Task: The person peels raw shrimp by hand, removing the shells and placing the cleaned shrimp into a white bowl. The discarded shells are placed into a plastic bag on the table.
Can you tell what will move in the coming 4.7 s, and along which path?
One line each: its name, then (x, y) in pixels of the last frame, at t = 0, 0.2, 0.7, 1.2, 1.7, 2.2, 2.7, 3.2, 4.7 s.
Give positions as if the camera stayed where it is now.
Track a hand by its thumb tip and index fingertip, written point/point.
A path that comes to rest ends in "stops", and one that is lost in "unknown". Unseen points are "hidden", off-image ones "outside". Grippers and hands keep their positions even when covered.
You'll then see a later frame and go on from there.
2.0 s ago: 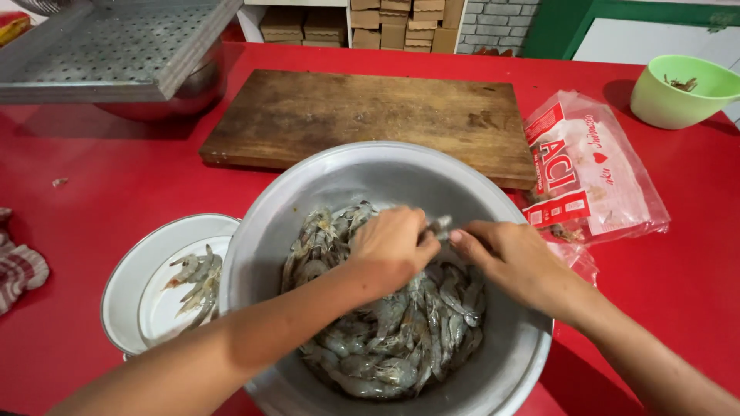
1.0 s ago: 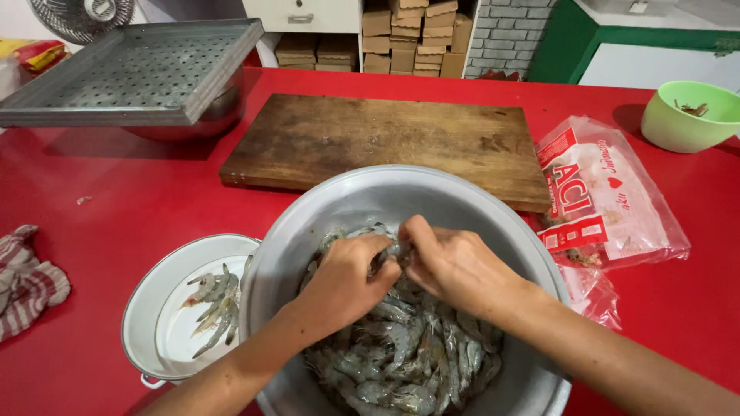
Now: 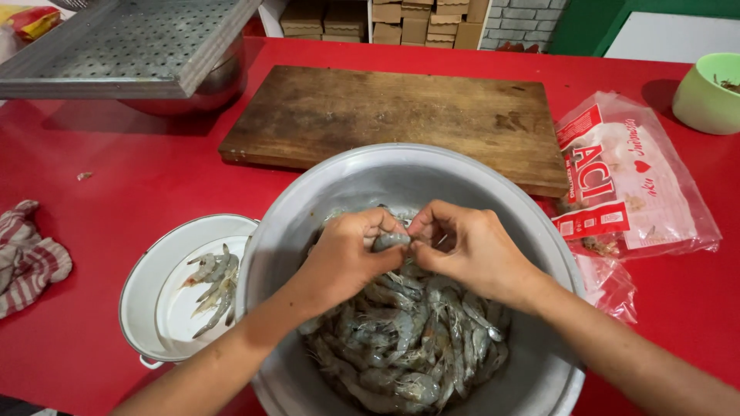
left hand: (410, 247)/(403, 240) (410, 251)/(401, 246) (413, 247)/(402, 240) (413, 253)/(404, 244) (405, 242)/(396, 233) (408, 252)/(400, 238) (411, 253)/(397, 245) (414, 259)/(400, 248) (397, 263)/(398, 253)

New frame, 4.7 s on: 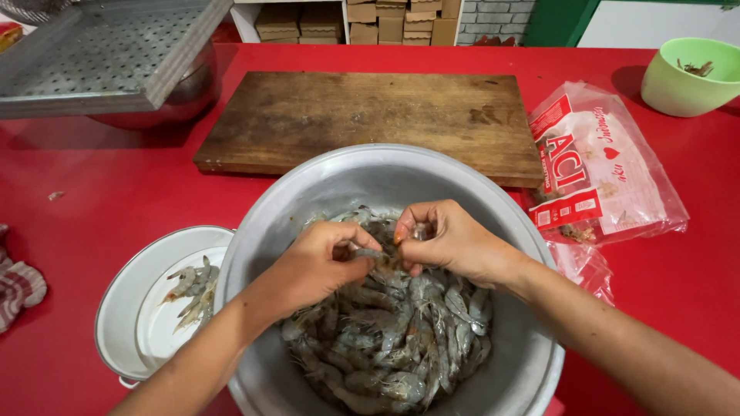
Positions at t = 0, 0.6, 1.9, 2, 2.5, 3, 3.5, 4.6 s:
raw grey shrimp: (371, 254) (372, 244) (372, 240) (372, 238) (369, 237) (370, 244) (377, 245) (359, 238)
shrimp head shell: hidden hidden hidden (426, 255) (584, 282) (581, 222) hidden hidden
left hand: (373, 264)/(375, 254) (373, 253)/(378, 235) (377, 249)/(376, 230) (375, 246)/(374, 228) (370, 245)/(369, 233) (365, 256)/(373, 244) (371, 252)/(376, 245) (370, 245)/(372, 259)
right hand: (391, 253)/(397, 247) (389, 255)/(390, 249) (391, 241)/(392, 240) (393, 240)/(396, 238) (578, 235)/(580, 231) (607, 229)/(619, 216) (573, 210)/(572, 209) (380, 253)/(386, 241)

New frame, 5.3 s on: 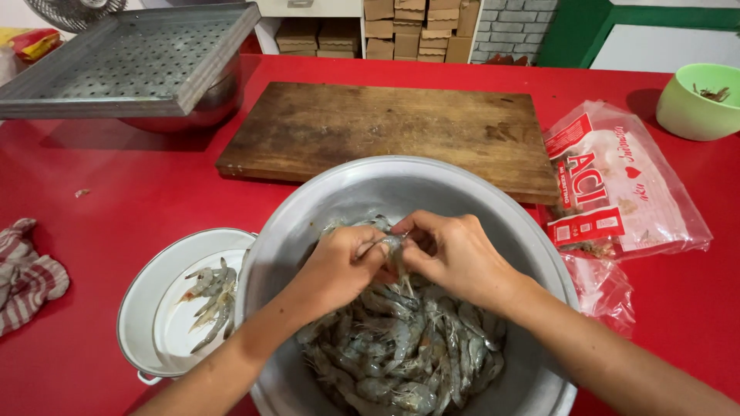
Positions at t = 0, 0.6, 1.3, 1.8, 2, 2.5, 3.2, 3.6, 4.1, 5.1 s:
raw grey shrimp: (391, 245) (386, 257) (401, 256) (402, 239) (401, 232) (388, 236) (384, 239) (392, 237) (386, 217) (379, 222)
left hand: (388, 246)/(397, 255) (379, 258)/(380, 272) (389, 254)/(392, 263) (388, 230)/(395, 240) (383, 220)/(389, 236) (389, 239)/(386, 239) (395, 248)/(391, 239) (395, 243)/(387, 239) (382, 212)/(376, 208) (386, 227)/(379, 221)
right hand: (404, 251)/(403, 240) (395, 268)/(410, 268) (405, 248)/(412, 253) (418, 229)/(409, 232) (418, 227)/(406, 232) (404, 238)/(404, 235) (401, 240)/(405, 236) (403, 242)/(403, 233) (398, 224)/(399, 207) (390, 228)/(391, 213)

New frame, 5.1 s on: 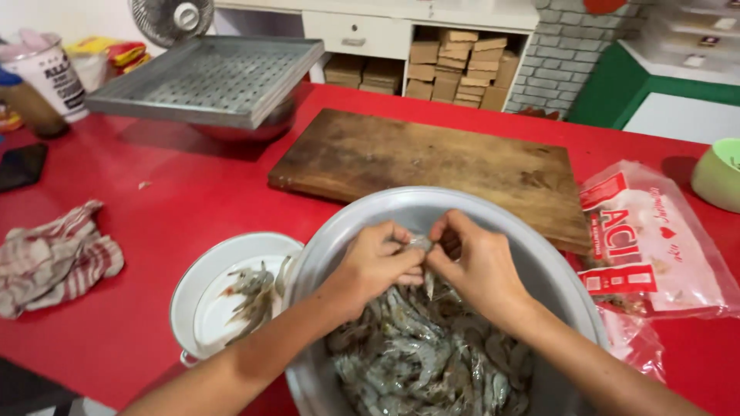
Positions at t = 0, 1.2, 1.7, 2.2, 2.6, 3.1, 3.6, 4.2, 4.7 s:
raw grey shrimp: (421, 246) (422, 256) (420, 256) (417, 256) (414, 256) (416, 255) (423, 256) (425, 263) (422, 269)
left hand: (427, 251)/(418, 246) (426, 258)/(417, 240) (430, 270)/(418, 270) (418, 270)/(415, 270) (413, 267)/(413, 267) (418, 266)/(419, 269) (419, 267)/(418, 264) (428, 284)/(413, 279) (423, 287)/(403, 294)
right hand: (432, 253)/(434, 240) (436, 260)/(434, 242) (431, 262)/(431, 246) (439, 260)/(434, 252) (436, 264)/(430, 259) (446, 252)/(438, 251) (423, 270)/(423, 263) (424, 278)/(424, 273) (421, 281)/(432, 277)

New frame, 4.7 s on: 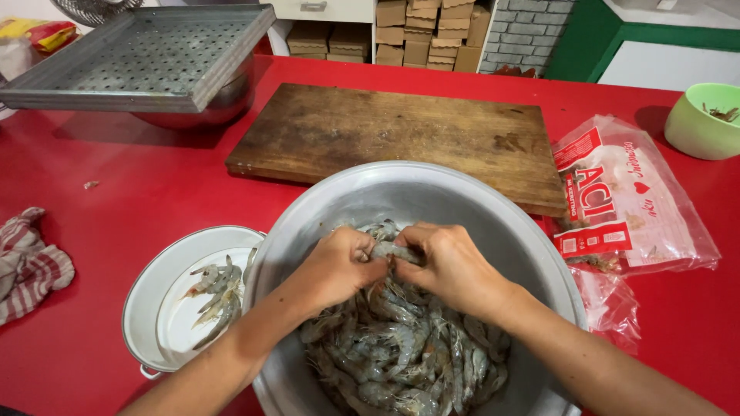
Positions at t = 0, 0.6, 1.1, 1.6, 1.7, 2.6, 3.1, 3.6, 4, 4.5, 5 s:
raw grey shrimp: (392, 251) (392, 260) (383, 250) (365, 236) (364, 240) (201, 269) (213, 279) hidden hidden hidden hidden
raw grey shrimp: hidden hidden hidden hidden hidden hidden hidden hidden hidden (468, 284) (434, 260)
left hand: (394, 270)/(374, 279) (398, 281)/(378, 293) (386, 239)/(393, 257) (362, 224)/(372, 231) (361, 226)/(375, 234) (193, 266)/(199, 266) (207, 288)/(204, 292) (357, 269)/(366, 260) (439, 288)/(444, 296) (449, 304)/(448, 297) (425, 262)/(422, 234)
right hand: (392, 264)/(403, 259) (411, 265)/(415, 253) (399, 251)/(400, 257) (397, 241)/(396, 253) (394, 243)/(394, 250) (685, 265)/(666, 266) (619, 248)/(631, 250) (615, 249)/(620, 247) (684, 289)/(698, 274) (527, 268)/(510, 252) (437, 269)/(436, 269)

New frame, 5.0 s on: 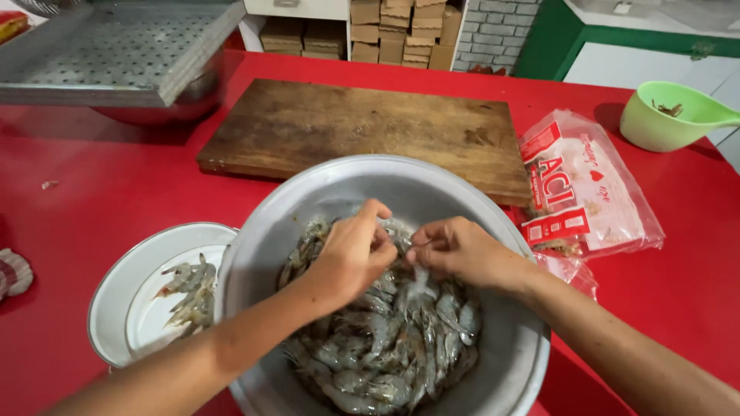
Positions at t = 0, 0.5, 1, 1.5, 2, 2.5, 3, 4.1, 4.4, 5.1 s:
raw grey shrimp: (407, 252) (378, 227) (366, 232) (376, 239) (374, 240) (369, 231) (376, 238) (373, 237) (368, 236) (361, 222)
shrimp head shell: hidden hidden hidden hidden hidden hidden hidden hidden (408, 235) (546, 228)
left hand: (398, 254)/(395, 227) (378, 242)/(378, 226) (379, 237)/(381, 244) (394, 242)/(386, 244) (388, 246)/(380, 239) (386, 236)/(380, 231) (390, 245)/(383, 234) (390, 248)/(381, 237) (389, 244)/(379, 237) (372, 226)/(363, 222)
right hand: (411, 260)/(410, 261) (394, 231)/(388, 212) (391, 230)/(389, 220) (392, 237)/(398, 237) (387, 240)/(395, 235) (398, 225)/(396, 219) (389, 240)/(398, 240) (393, 242)/(394, 237) (393, 242)/(394, 238) (567, 221)/(555, 227)

